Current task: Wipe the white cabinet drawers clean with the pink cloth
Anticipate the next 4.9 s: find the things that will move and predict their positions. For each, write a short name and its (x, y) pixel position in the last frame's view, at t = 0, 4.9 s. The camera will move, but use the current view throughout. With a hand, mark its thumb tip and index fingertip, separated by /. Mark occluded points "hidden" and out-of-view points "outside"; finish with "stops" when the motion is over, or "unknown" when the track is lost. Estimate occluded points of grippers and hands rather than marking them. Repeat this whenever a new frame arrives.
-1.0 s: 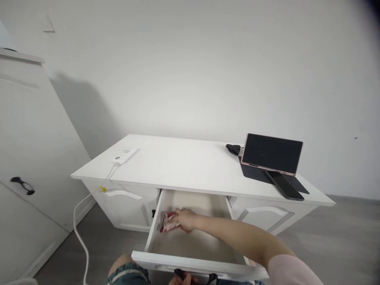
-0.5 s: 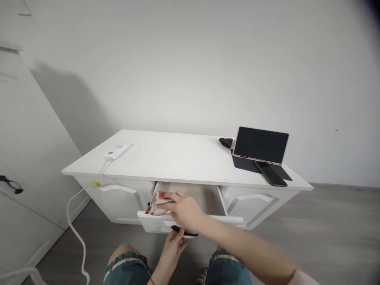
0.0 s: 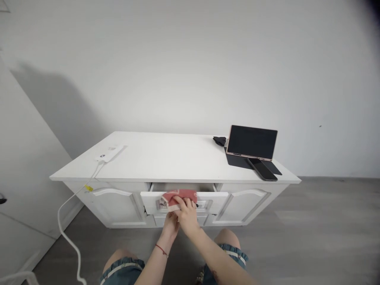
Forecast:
pink patterned cloth: (179, 198) (210, 252)
white drawer with black handle: (185, 203) (184, 192)
left hand: (183, 206)/(183, 208) (182, 240)/(177, 241)
right hand: (173, 213)/(170, 211) (210, 240)/(208, 250)

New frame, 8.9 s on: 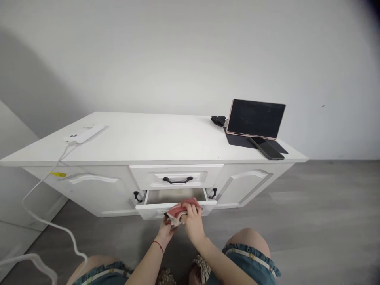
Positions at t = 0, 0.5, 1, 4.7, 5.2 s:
pink patterned cloth: (181, 211) (197, 214) (163, 221) outside outside
white drawer with black handle: (176, 211) (177, 210) (177, 209) (177, 199) (177, 199)
left hand: (172, 214)/(174, 214) (176, 211)/(173, 215) (159, 244)/(155, 243) unknown
right hand: (183, 218)/(179, 218) (199, 222)/(196, 213) (163, 217)/(162, 216) outside/(193, 262) outside

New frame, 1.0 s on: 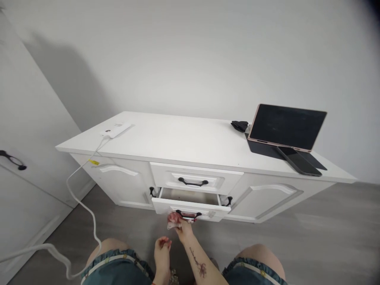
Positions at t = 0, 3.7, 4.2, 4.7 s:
pink patterned cloth: (175, 219) outside outside outside
white drawer with black handle: (189, 211) (190, 199) stops
right hand: (175, 215)/(175, 214) outside/(206, 266) outside outside

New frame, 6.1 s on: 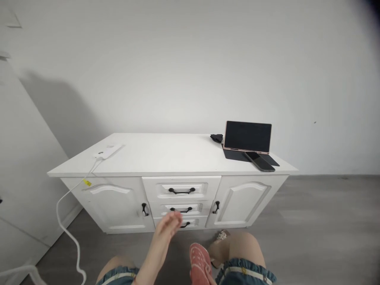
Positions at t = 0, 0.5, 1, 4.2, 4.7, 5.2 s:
pink patterned cloth: (201, 264) (214, 229) (226, 196) (163, 216) (152, 200) (189, 202)
white drawer with black handle: (182, 188) (182, 188) (181, 211) (184, 234) (183, 219) (182, 207)
left hand: (177, 223)/(180, 224) (181, 189)/(181, 191) (180, 212)/(179, 216) (180, 231)/(180, 240) unknown

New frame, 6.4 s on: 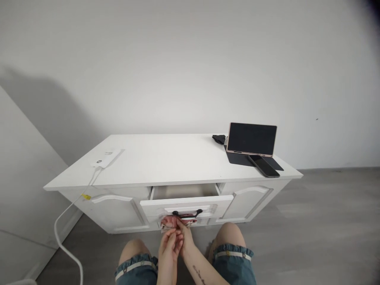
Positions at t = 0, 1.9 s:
left hand: (177, 232)/(174, 230) (182, 196)/(183, 196)

